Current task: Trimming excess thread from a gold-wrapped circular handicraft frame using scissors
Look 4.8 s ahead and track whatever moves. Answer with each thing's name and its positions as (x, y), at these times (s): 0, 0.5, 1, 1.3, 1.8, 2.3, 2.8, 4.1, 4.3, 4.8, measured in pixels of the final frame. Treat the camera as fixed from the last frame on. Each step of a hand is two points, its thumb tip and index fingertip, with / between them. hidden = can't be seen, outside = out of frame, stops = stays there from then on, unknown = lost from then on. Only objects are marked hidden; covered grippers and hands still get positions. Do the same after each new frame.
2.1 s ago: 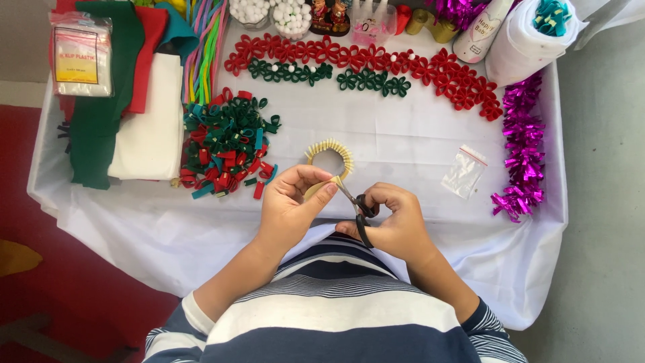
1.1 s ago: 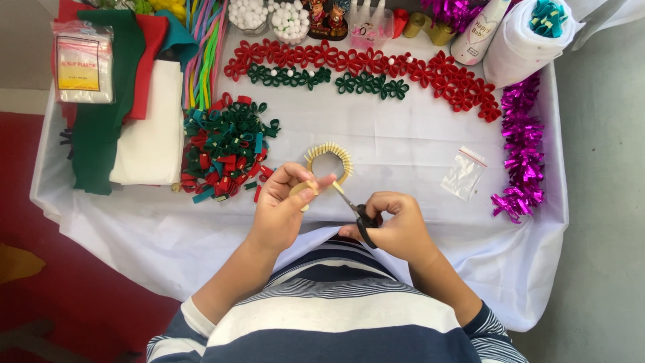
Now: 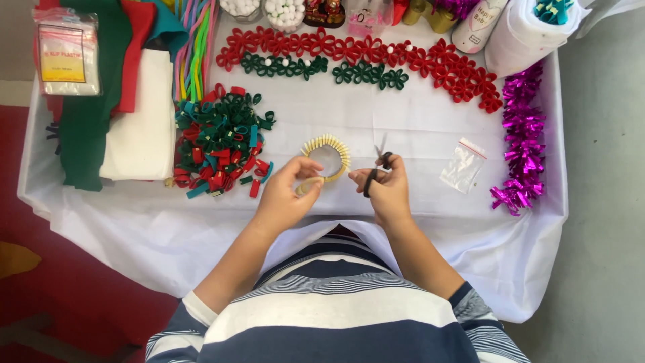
black-handled scissors: (378, 167) (363, 163) (361, 160) (365, 169) (356, 192) (353, 196) (353, 196) (392, 188) (384, 178) (369, 170)
strip of yellowish tape: (307, 186) (316, 201) (316, 201) (315, 191) (328, 172) (325, 172) (325, 171) (330, 177) (336, 183) hidden
left hand: (321, 187)/(322, 170) (319, 207)/(324, 180) (317, 208)/(323, 180) (321, 197)/(326, 169) (334, 175)/(323, 150) (331, 174)/(321, 161) (331, 173)/(318, 163) (307, 178)/(338, 160) (321, 185)/(346, 166) (317, 185)/(315, 167)
right hand: (352, 174)/(379, 162) (344, 172)/(367, 164) (344, 170)/(367, 162) (344, 174)/(365, 168) (336, 208)/(356, 197) (333, 208)/(357, 202) (335, 208)/(359, 206) (353, 196)/(388, 173) (344, 181)/(383, 165) (346, 179)/(369, 168)

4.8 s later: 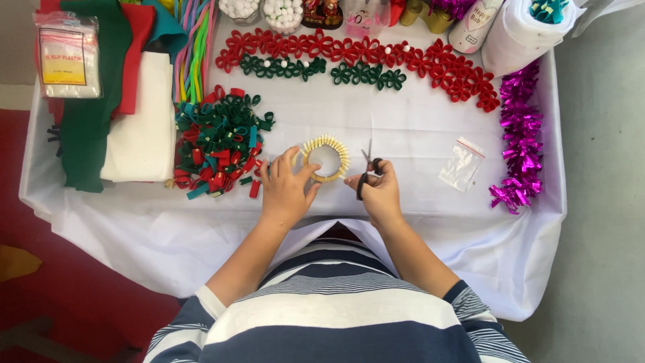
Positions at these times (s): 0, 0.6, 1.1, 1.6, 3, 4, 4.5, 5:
black-handled scissors: (368, 170) (364, 169) (362, 165) (366, 177) (352, 189) (361, 213) (387, 173) (368, 172)
strip of yellowish tape: hidden hidden hidden (309, 171) (322, 170) (340, 174) (335, 175) hidden
left hand: (317, 186)/(315, 167) (322, 186)/(318, 176) (323, 186)/(320, 176) (324, 173)/(318, 156) (326, 169)/(314, 160) (314, 183)/(337, 180) (329, 194)/(345, 171) (327, 186)/(319, 176)
right hand: (345, 180)/(368, 168) (344, 177)/(364, 167) (342, 172)/(366, 167) (343, 180)/(362, 167) (337, 198)/(364, 201) (350, 234)/(369, 226) (351, 176)/(386, 160) (344, 180)/(369, 172)

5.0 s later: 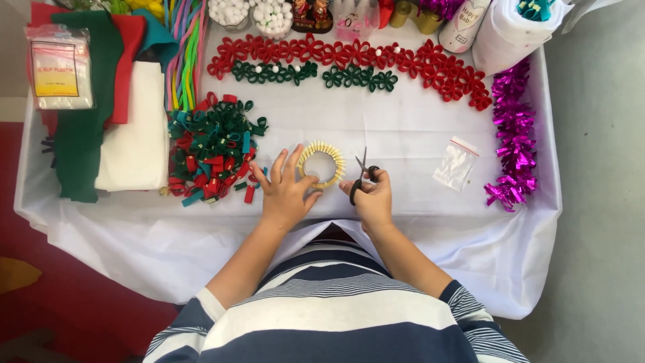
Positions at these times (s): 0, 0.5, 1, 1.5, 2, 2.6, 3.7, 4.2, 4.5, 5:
black-handled scissors: (363, 174) (359, 170) (360, 169) (363, 179) (352, 198) (346, 204) (353, 205) (350, 227) (374, 193) (365, 181)
strip of yellowish tape: hidden hidden hidden (315, 173) (312, 184) (313, 184) (316, 200) (309, 213) (318, 214) (317, 218)
left hand: (322, 190)/(314, 180) (327, 190)/(318, 184) (329, 193)/(322, 174) (315, 181)/(268, 136) (322, 185)/(285, 146) (322, 185)/(289, 151) (315, 195)/(322, 175) (309, 199)/(329, 183) (322, 201)/(336, 183) (323, 228)/(318, 186)
right hand: (339, 183)/(364, 175) (339, 180)/(363, 170) (341, 176)/(365, 171) (332, 191)/(362, 165) (330, 216)/(358, 202) (325, 224)/(352, 212) (337, 219)/(364, 215) (333, 246)/(340, 233) (343, 199)/(375, 178) (345, 188)/(368, 177)

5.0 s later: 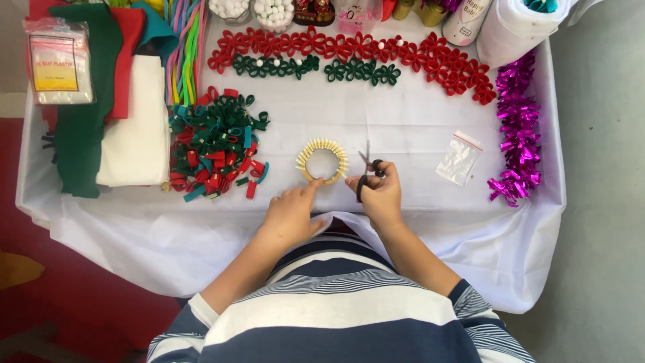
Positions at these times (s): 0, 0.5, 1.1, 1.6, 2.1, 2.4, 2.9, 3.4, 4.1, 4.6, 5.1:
black-handled scissors: (367, 173) (358, 166) (357, 176) (340, 195) (340, 197) (339, 196) (346, 196) (348, 220) (375, 179) (363, 169) (358, 166)
strip of yellowish tape: (318, 211) (317, 214) (307, 183) (313, 181) (311, 178) (310, 177) (307, 177) (320, 185) hidden hidden hidden
left hand: (324, 221)/(320, 179) (332, 226)/(325, 178) (310, 190)/(307, 149) (321, 182)/(306, 152) (318, 179)/(305, 152) (318, 178)/(304, 152) (308, 174)/(321, 174) (289, 180)/(318, 189) (326, 194)/(321, 167) (330, 186)/(321, 183) (329, 188)/(322, 183)
right hand: (346, 181)/(370, 170) (340, 173)/(364, 166) (335, 182)/(357, 168) (323, 209)/(345, 197) (324, 208)/(347, 201) (328, 207)/(351, 204) (340, 206)/(359, 205) (337, 242)/(344, 228) (349, 186)/(375, 170) (344, 176)/(367, 167) (345, 173)/(366, 164)

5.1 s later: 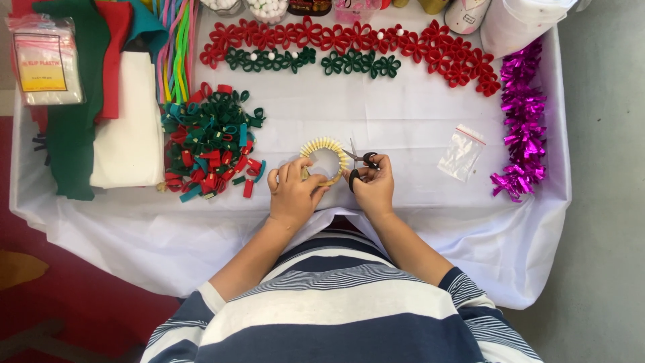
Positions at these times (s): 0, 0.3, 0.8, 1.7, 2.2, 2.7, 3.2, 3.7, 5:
black-handled scissors: (358, 163) (357, 164) (342, 192) (348, 195) (356, 187) (354, 209) (379, 184) (383, 177) (364, 184)
strip of yellowish tape: hidden hidden (316, 174) (319, 178) (313, 176) (313, 159) (314, 161) hidden (323, 182)
left hand: (328, 186)/(321, 181) (314, 170)/(311, 157) (321, 176)/(294, 148) (322, 180)/(296, 146) (319, 180)/(305, 154) (323, 191)/(324, 184) (320, 197)/(321, 181) (335, 204)/(327, 174) (315, 187)/(309, 145)
right hand: (344, 171)/(366, 161) (344, 171)/(369, 160) (325, 208)/(348, 199) (335, 207)/(359, 204) (345, 200)/(367, 200) (344, 224)/(365, 222) (347, 197)/(372, 169) (355, 180)/(381, 169) (335, 199)/(363, 169)

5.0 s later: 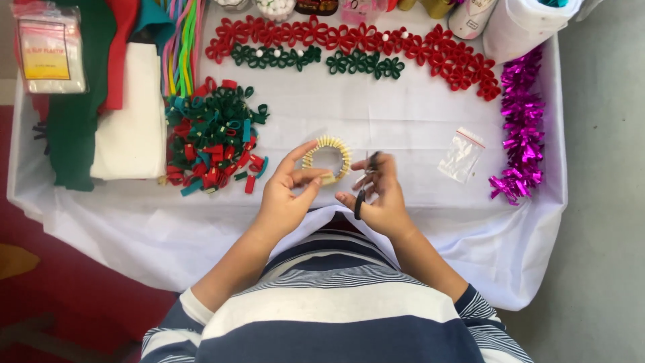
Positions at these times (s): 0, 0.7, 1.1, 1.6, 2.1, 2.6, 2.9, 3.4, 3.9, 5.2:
black-handled scissors: (366, 182) (352, 199) (349, 197) (348, 200) (350, 202) (359, 216) (370, 218) (377, 176) (381, 170) (366, 185)
strip of yellowish tape: (326, 178) (316, 182) (317, 181) (318, 183) (315, 185) (316, 212) (309, 209) (331, 208) (314, 194) (322, 188)
left hand: (317, 183)/(313, 141) (319, 185)/(299, 142) (322, 186)/(287, 138) (326, 190)/(293, 139) (324, 191)/(293, 140) (324, 218)/(312, 149) (317, 215)/(305, 145) (338, 212)/(322, 151) (314, 198)/(299, 150) (318, 202)/(311, 148)
right hand: (337, 196)/(365, 166) (330, 216)/(356, 199) (333, 214)/(358, 205) (333, 218)/(357, 212) (341, 216)/(362, 214) (346, 236)/(367, 230) (355, 241)/(357, 229) (348, 181)/(377, 166) (355, 176)/(381, 168) (334, 195)/(363, 171)

